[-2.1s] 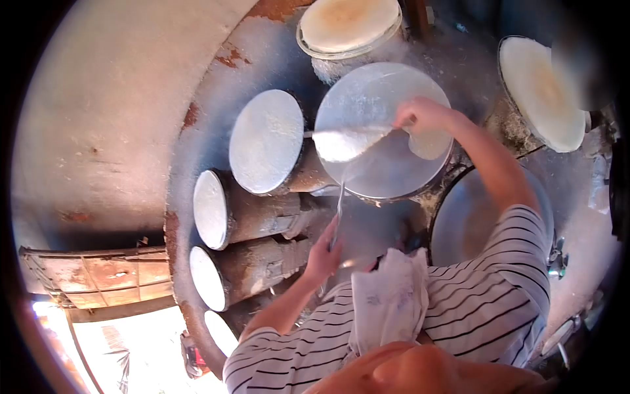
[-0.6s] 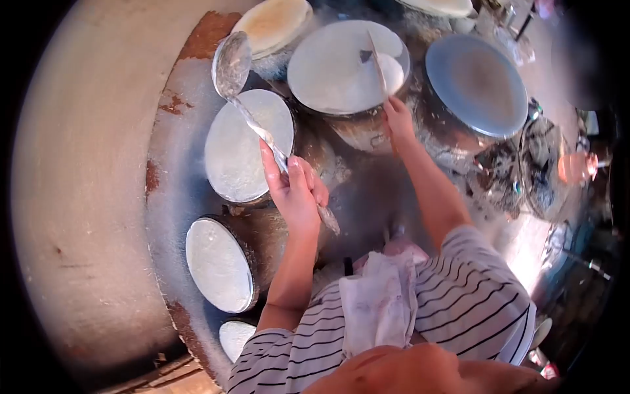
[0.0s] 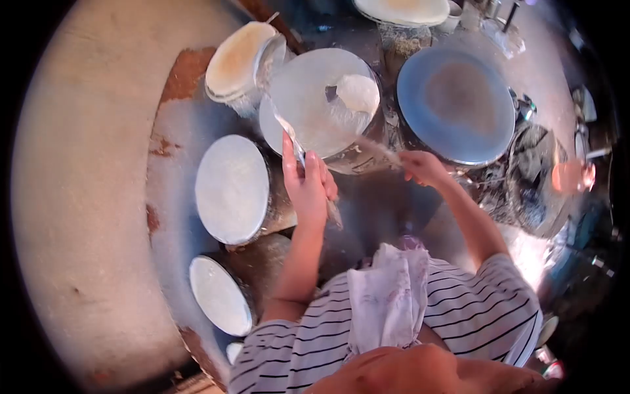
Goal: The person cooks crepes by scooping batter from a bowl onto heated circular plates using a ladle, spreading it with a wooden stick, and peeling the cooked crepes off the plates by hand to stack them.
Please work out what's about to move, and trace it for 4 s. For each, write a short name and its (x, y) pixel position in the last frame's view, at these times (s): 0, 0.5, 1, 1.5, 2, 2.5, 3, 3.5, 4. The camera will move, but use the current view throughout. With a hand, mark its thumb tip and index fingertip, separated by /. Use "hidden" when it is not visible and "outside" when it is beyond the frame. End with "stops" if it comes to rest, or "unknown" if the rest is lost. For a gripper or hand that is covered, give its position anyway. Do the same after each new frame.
metal ladle: (285, 126) (330, 76) (320, 113) (337, 94) (516, 118) (491, 83) (458, 73) (444, 80) (451, 102)
long flat spreading stick: (382, 151) (374, 93) (385, 123) (380, 170) (519, 150) (510, 107) (511, 100) (483, 79) (463, 79)
left hand: (312, 153)/(287, 134) (338, 93)/(325, 82) (327, 108)/(329, 115) (338, 103)/(342, 132) (512, 118)/(510, 132) (494, 88)/(492, 80) (462, 91)/(456, 75) (459, 109)/(441, 89) (472, 130)/(449, 112)
right hand: (402, 150)/(395, 145) (404, 112)/(396, 101) (405, 140)/(399, 132) (414, 177)/(407, 168) (511, 181)/(513, 171) (507, 148)/(511, 136) (511, 143)/(510, 131) (502, 123)/(498, 113) (491, 116)/(483, 108)

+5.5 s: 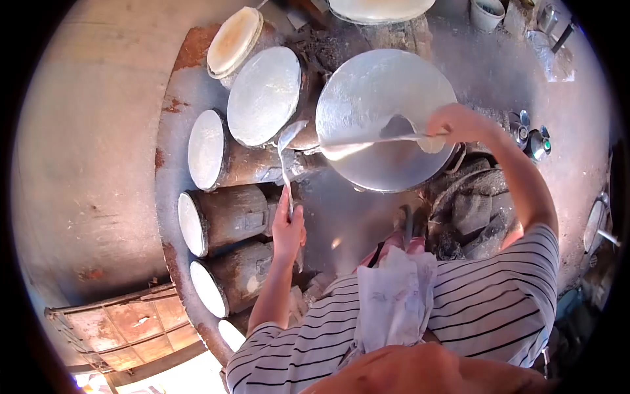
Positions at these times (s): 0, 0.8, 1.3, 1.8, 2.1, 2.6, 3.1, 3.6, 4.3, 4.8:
metal ladle: (286, 177) (247, 156) (212, 192) (232, 183) (289, 164) (344, 146) (342, 158) (367, 173) (248, 346) (275, 355)
long flat spreading stick: (384, 139) (351, 197) (367, 198) (407, 196) (396, 211) (454, 163) (421, 143) (380, 176) (270, 292) (219, 313)
left hand: (303, 204)/(289, 184) (250, 214)/(241, 186) (213, 239)/(200, 213) (241, 234)/(227, 205) (300, 227)/(282, 188) (351, 203)/(340, 166) (336, 182)/(336, 181) (367, 189)/(363, 198) (241, 362)/(246, 368) (246, 351)/(246, 340)
right hand: (439, 134)/(427, 131) (358, 221)/(361, 207) (356, 230)/(362, 222) (406, 235)/(410, 221) (438, 224)/(437, 211) (449, 210)/(451, 193) (440, 193)/(439, 177) (398, 219)/(397, 210) (304, 285)/(301, 279) (226, 303)/(225, 301)

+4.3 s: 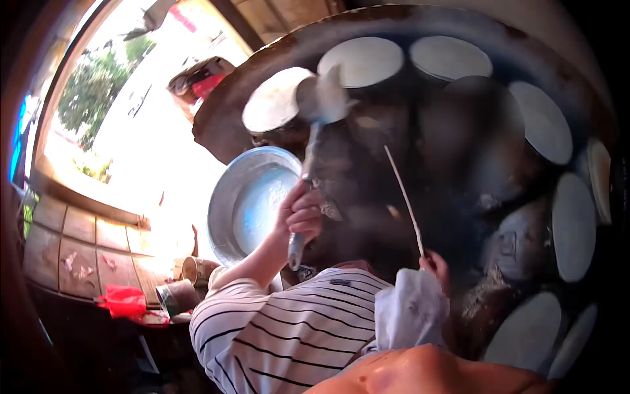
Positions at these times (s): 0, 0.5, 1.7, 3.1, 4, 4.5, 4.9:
metal ladle: (312, 153) (297, 198) stops
long flat spreading stick: (407, 202) (343, 84) (255, 57) (321, 50) (388, 20) (364, 22) (380, 15)
thin round crepe: (274, 99) (274, 99) (273, 86) (271, 50) (360, 51) (368, 59) (364, 46)
left hand: (314, 189)/(307, 207) (308, 157)/(322, 150) (242, 105)/(232, 107) (250, 57)/(247, 55) (351, 49)/(351, 39) (350, 37)/(350, 34) (345, 29)/(343, 29)
right hand: (426, 268)/(427, 259) (369, 107)/(371, 103) (284, 58)/(282, 53) (336, 66)/(339, 68) (398, 45)/(404, 44) (390, 37)/(392, 35) (398, 32)/(402, 29)

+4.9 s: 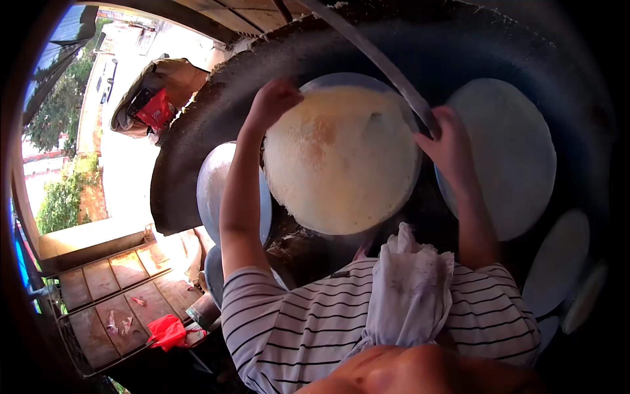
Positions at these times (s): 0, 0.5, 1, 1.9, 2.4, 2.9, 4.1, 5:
metal ladle: (282, 296) (282, 296) (282, 296) (282, 296) (282, 296) (271, 300) (215, 319) (186, 324)
long flat spreading stick: (379, 61) (485, 150) (564, 336) hidden (589, 290) (251, 292) (239, 318) (205, 301)
thin round crepe: (340, 160) (343, 265) (476, 386) (586, 311) hidden hidden hidden hidden
thin round crepe: (345, 158) (337, 212) (396, 208) (578, 265) hidden hidden hidden hidden
left hand: (299, 97)/(295, 96) (288, 299)/(283, 304) (487, 391)/outside (581, 305)/(583, 308) (375, 322)/(368, 318) (284, 308)/(274, 301) (216, 319)/(224, 327) (185, 322)/(190, 330)
right hand: (418, 134)/(429, 122) (422, 217)/(440, 210) (508, 356)/(512, 359) (571, 336)/(570, 335) (553, 310)/(553, 306) (270, 293)/(269, 288) (249, 324)/(244, 314) (234, 317)/(225, 307)

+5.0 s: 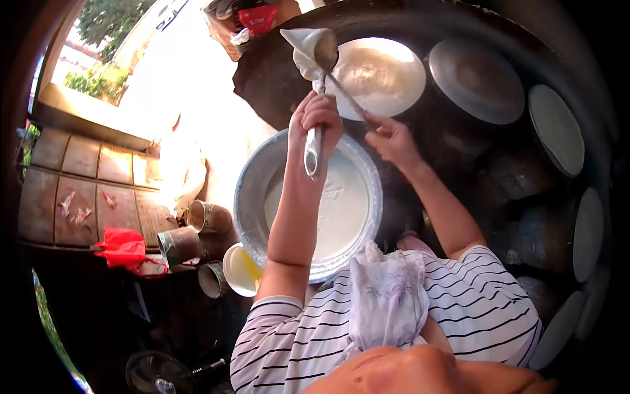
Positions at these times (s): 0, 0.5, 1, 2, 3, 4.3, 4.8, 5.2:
metal ladle: (318, 94) (413, 54) (376, 56) (339, 66) (351, 59) (293, 124) (340, 114) (397, 73)
long flat spreading stick: (349, 100) (425, 99) (411, 75) (378, 54) (360, 49) (370, 139) (381, 131) (427, 78)
left hand: (313, 94)/(308, 113) (400, 60)/(398, 66) (371, 58)/(364, 48) (348, 89)/(357, 104) (369, 73)/(378, 68) (296, 137)/(302, 159) (337, 133)/(337, 114) (385, 88)/(389, 82)
right hand: (378, 141)/(372, 123) (423, 122)/(426, 111) (419, 98)/(415, 88) (408, 70)/(400, 65) (397, 58)/(388, 57) (372, 155)/(372, 146) (410, 143)/(406, 134) (446, 113)/(443, 104)

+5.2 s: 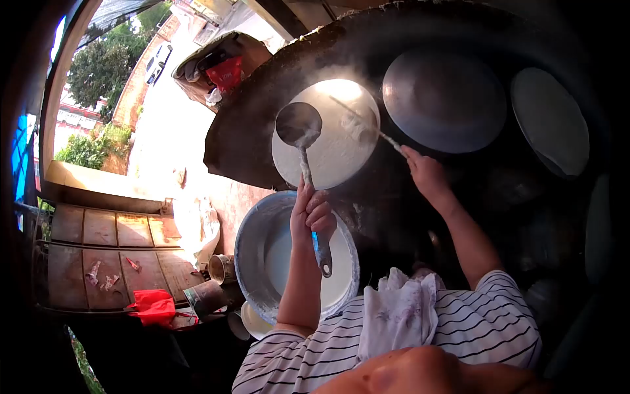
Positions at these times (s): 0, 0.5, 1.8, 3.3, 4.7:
metal ladle: (306, 172) (315, 148) (486, 89) (393, 93) (439, 144)
long flat spreading stick: (374, 128) (368, 152) (504, 127) (457, 78) (455, 86)
left hand: (305, 183)/(306, 177) (314, 143)/(311, 159) (483, 85)/(482, 92) (400, 120)/(390, 105) (464, 179)/(441, 165)
right hand: (402, 164)/(399, 152) (406, 165)/(402, 158) (495, 158)/(499, 145) (493, 106)/(485, 99) (497, 94)/(487, 90)

